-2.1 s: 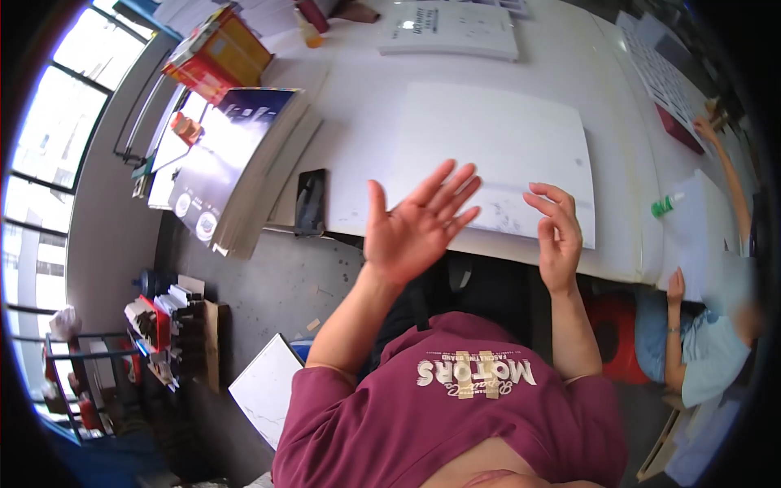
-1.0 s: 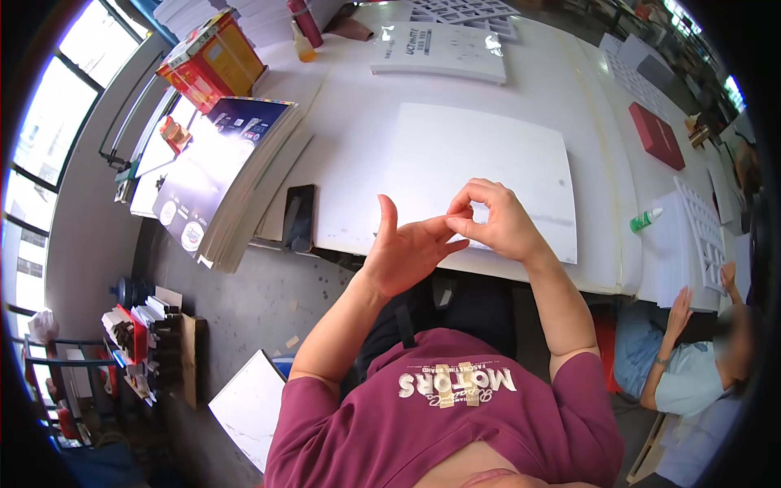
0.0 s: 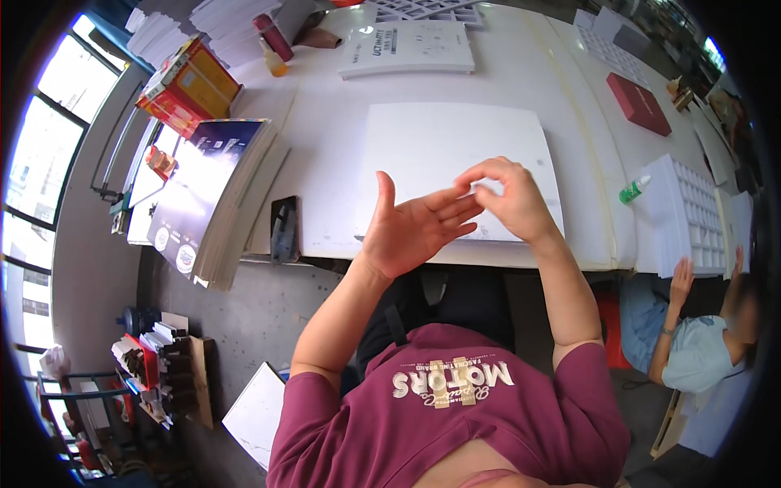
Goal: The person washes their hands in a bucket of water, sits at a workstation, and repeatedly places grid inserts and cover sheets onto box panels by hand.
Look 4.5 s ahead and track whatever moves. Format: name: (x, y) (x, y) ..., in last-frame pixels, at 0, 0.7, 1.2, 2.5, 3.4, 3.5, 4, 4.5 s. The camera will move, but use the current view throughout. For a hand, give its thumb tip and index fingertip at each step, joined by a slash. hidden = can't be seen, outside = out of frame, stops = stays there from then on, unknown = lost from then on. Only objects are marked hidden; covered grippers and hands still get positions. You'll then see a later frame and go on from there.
left hand: (374, 168)/(467, 178) (352, 153)/(422, 130) (397, 156)/(462, 146) (279, 214)/(314, 174) (210, 349)/(207, 316) (210, 342)/(208, 307) (207, 340)/(206, 301) (205, 338)/(200, 303)
right hand: (475, 190)/(468, 184) (476, 185)/(482, 179) (478, 201)/(484, 200) (333, 247)/(333, 238) (250, 345)/(229, 333) (241, 341)/(221, 328) (257, 355)/(236, 346) (242, 344)/(226, 330)

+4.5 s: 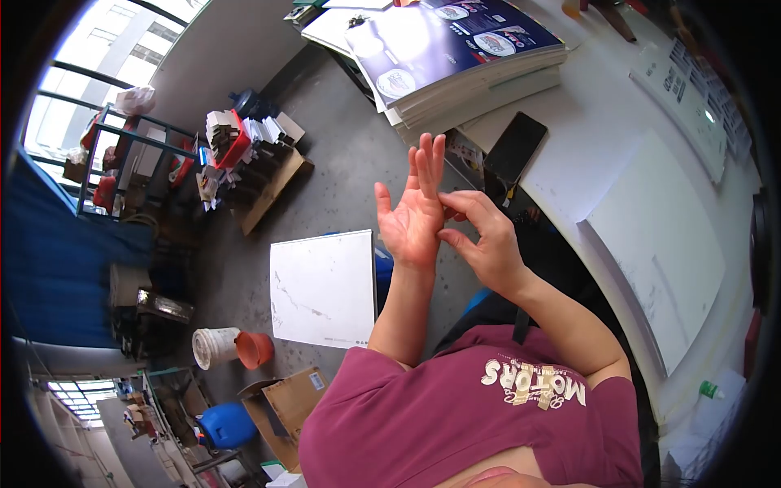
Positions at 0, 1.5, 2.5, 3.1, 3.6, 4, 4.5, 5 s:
left hand: (379, 180)/(415, 143) (361, 194)/(396, 150) (384, 175)/(426, 135) (387, 177)/(442, 134) (395, 175)/(454, 135) (398, 174)/(465, 135) (392, 171)/(459, 132) (383, 174)/(456, 128)
right hand: (443, 230)/(444, 204) (467, 260)/(451, 243) (461, 233)/(440, 206) (445, 258)/(445, 238) (441, 256)/(440, 229) (442, 257)/(446, 235) (444, 259)/(446, 247) (441, 261)/(440, 251)

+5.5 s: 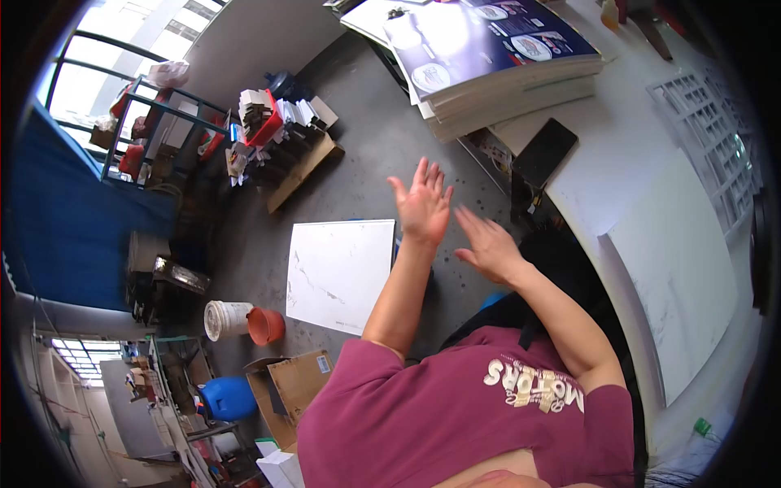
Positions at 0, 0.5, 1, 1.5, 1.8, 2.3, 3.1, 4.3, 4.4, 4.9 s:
white grid insert: (705, 144) (705, 144) (705, 144) (705, 144) (705, 144) (705, 144) (721, 147) (708, 297) (711, 307) (699, 302)
left hand: (386, 177)/(426, 158) (388, 182)/(448, 163) (464, 204)/(440, 170) (496, 203)/(488, 168) (494, 190)/(483, 161) (497, 168)/(568, 186) (575, 178)/(585, 201) (592, 201)/(595, 203) (599, 211)/(597, 202) (608, 248)/(612, 225)
right hand: (457, 256)/(456, 220) (502, 273)/(511, 258) (583, 182)/(521, 163) (597, 198)/(529, 180) (602, 212)/(531, 200) (600, 212)/(611, 183) (700, 182)/(706, 178) (665, 363)/(677, 354) (668, 365)/(688, 353) (660, 405)/(675, 406)

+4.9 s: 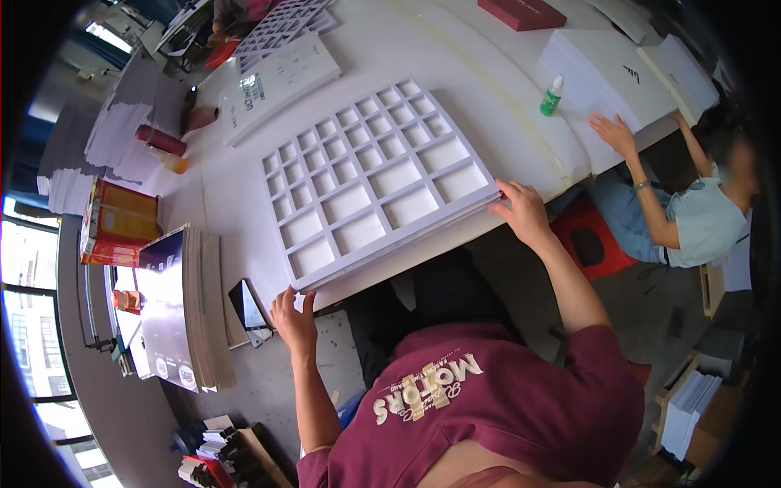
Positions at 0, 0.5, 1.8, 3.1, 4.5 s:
purple printed cover sheet with white back: (166, 307) (166, 307) (171, 305) (160, 266) (352, 172)
left hand: (311, 294)/(293, 286) (309, 289)/(295, 296) (198, 381)/(199, 384) (124, 336)/(115, 330) (254, 233)/(261, 233)
right hand: (492, 207)/(498, 182) (493, 197)/(499, 188) (527, 160)/(523, 155) (431, 163)/(429, 163) (496, 187)/(493, 172)

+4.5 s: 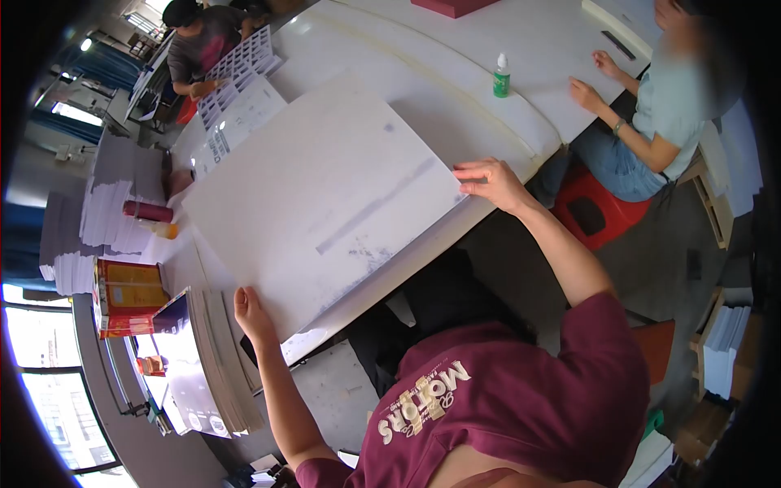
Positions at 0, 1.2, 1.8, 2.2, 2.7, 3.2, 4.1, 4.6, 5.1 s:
purple printed cover sheet with white back: (327, 205) (315, 219) (302, 230) (299, 233) (296, 238) (326, 213) (352, 197) (344, 198) (340, 196)
left hand: (246, 286)/(253, 285) (249, 283)/(253, 278) (255, 282)/(258, 281) (259, 282)/(257, 276) (263, 284)/(255, 274) (266, 286)/(259, 275) stops
right hand: (461, 189)/(455, 174) (434, 262)/(412, 230) (394, 287)/(378, 251) (383, 314)/(349, 284) (384, 311)/(349, 285) (373, 313)/(356, 278) (449, 180)/(458, 182) (414, 146)/(423, 147) (369, 103)/(376, 104)

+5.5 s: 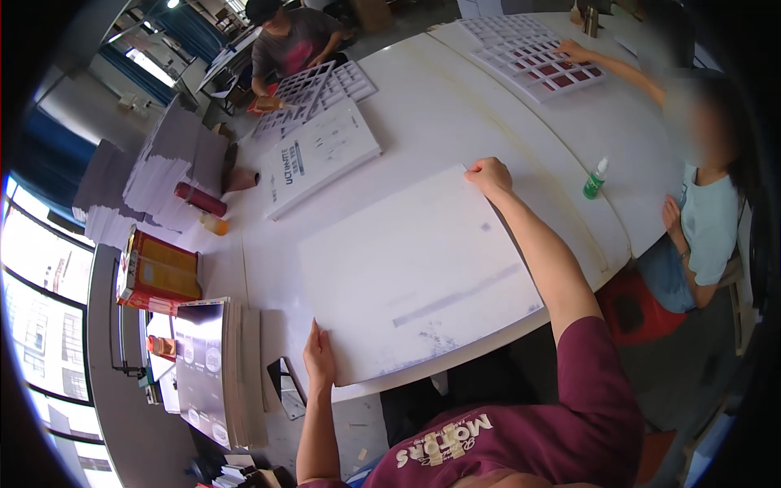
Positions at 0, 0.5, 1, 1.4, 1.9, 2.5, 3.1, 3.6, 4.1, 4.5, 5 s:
purple printed cover sheet with white back: (415, 276) (414, 272) (396, 277) (403, 279) (383, 304) (408, 286) (413, 275) (406, 273) stops
left hand: (323, 331)/(315, 317) (324, 333)/(315, 315) (323, 333)/(313, 317) (311, 341)/(298, 325) (338, 390)/(330, 383) (338, 387)/(335, 380) (332, 379)/(339, 366) (309, 396)/(322, 388) (447, 372)/(461, 367) (469, 358)/(459, 358) (388, 399)/(403, 397)
right hand: (467, 176)/(472, 175) (453, 179)/(457, 170) (312, 260)/(303, 250) (313, 278)/(302, 266) (368, 390)/(351, 381) (523, 337)/(526, 312) (523, 305)/(533, 284) (619, 276)/(595, 264) (642, 319)/(559, 299) (529, 425)/(449, 364) (472, 411)/(388, 390)

